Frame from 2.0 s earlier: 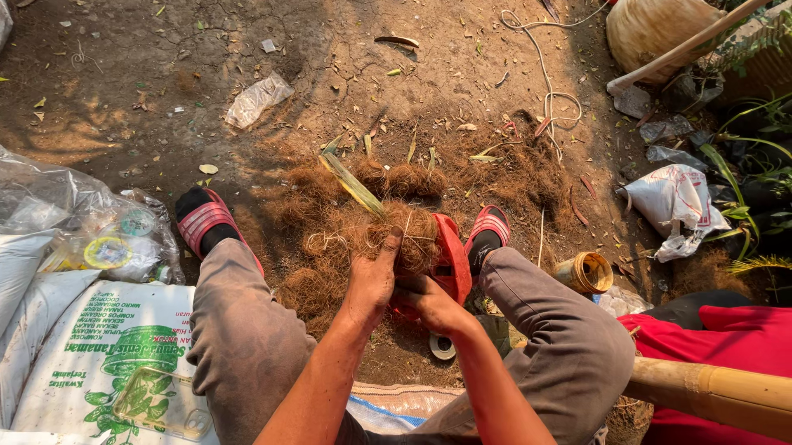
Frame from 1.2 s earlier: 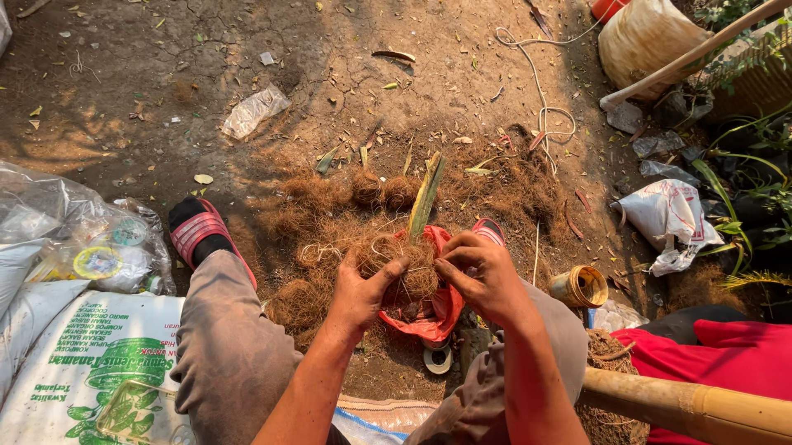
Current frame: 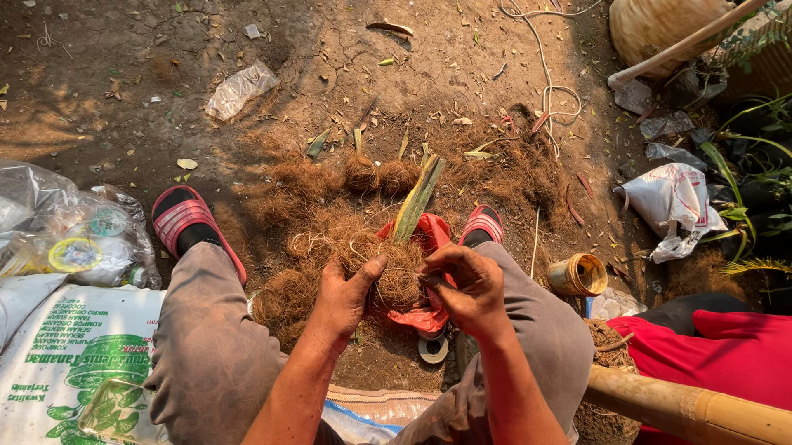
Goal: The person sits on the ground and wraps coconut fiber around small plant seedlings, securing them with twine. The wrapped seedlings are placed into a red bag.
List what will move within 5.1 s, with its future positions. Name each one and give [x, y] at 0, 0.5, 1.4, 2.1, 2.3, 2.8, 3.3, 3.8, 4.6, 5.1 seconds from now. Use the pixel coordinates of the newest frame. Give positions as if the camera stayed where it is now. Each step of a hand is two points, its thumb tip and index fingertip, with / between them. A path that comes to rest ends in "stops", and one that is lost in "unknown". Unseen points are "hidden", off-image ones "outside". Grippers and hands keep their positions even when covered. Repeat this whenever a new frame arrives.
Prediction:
seedling wrapped in coconut fiber ball: [395, 272] [398, 274] [391, 286] [395, 290] [395, 289] [392, 279] [394, 277] [398, 280] [390, 279] [392, 285]
left hand: [380, 260]/[378, 248] [392, 271]/[385, 254] [397, 281]/[389, 257] [401, 287]/[394, 258] [399, 286]/[396, 260] [383, 265]/[385, 259] [390, 270]/[380, 250] [397, 289]/[391, 257] [401, 279]/[395, 262] [409, 292]/[393, 256]
right hand: [427, 281]/[431, 263] [427, 283]/[427, 274] [421, 299]/[425, 290] [422, 308]/[427, 293] [423, 306]/[427, 295] [421, 293]/[421, 280] [424, 282]/[424, 274] [424, 283]/[428, 273] [428, 298]/[423, 286] [429, 303]/[426, 294]

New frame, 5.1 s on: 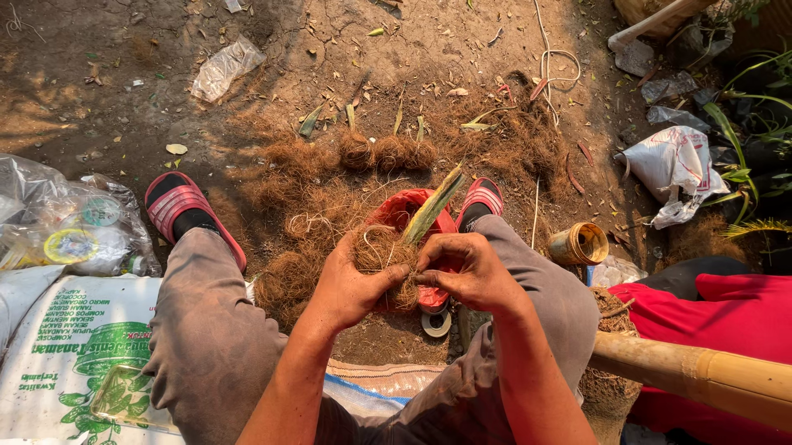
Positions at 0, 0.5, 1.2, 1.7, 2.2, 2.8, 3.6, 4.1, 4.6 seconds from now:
seedling wrapped in coconut fiber ball: [387, 262] [390, 262] [393, 256] [395, 254] [395, 251] [383, 222] [374, 203] [376, 154] [324, 154]
left hand: [405, 268]/[388, 234] [406, 272]/[390, 232] [405, 262]/[391, 229] [402, 253]/[390, 229] [404, 254]/[388, 228] [341, 200]/[364, 190] [348, 220]/[308, 195] [328, 265]/[304, 233] [350, 313]/[346, 290]
right hand: [426, 278]/[422, 269] [419, 283]/[423, 268] [420, 268]/[424, 251] [431, 265]/[422, 253] [416, 257]/[421, 251] [375, 274]/[421, 197] [351, 213]/[387, 200] [359, 167]/[399, 168] [310, 166]/[342, 151]

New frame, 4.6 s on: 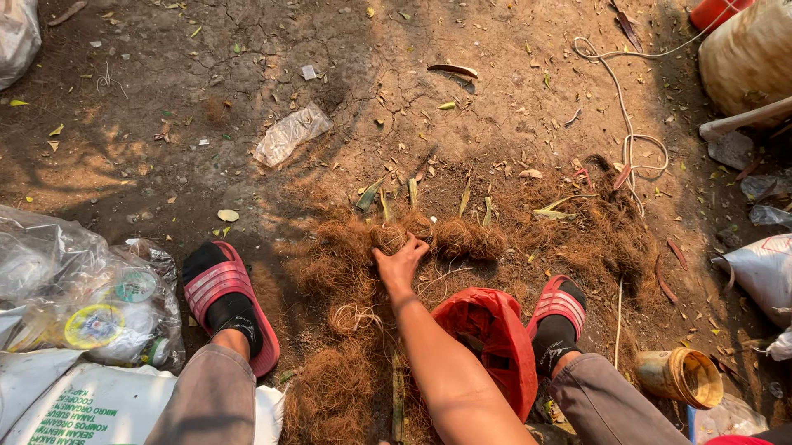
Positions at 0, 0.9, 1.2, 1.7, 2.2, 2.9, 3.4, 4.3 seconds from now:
seedling wrapped in coconut fiber ball: [391, 239] [395, 269] stops
bare green leaf seedling: [397, 396] hidden hidden hidden [491, 427] [460, 316] [440, 339] [451, 354]
left hand: outside/[419, 428] outside [527, 411]/[519, 383] [555, 376]/[547, 358] [517, 350]/[505, 341] [460, 327]/[456, 326] [438, 352]/[433, 345] [471, 378]/[457, 367]
right hand: [375, 250]/[409, 235] [385, 387]/[393, 384] [387, 423]/[392, 413] [400, 415]/[401, 410] [508, 426]/[498, 431] [476, 351]/[470, 345] [455, 374]/[471, 373] [474, 373]/[469, 358]

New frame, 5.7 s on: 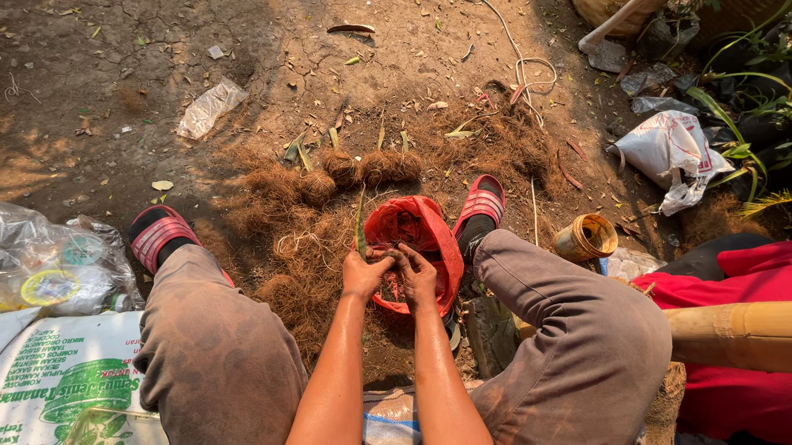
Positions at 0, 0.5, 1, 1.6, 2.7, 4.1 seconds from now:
bare green leaf seedling: [361, 237] [363, 238] [360, 239] [363, 239] [377, 242] [366, 245]

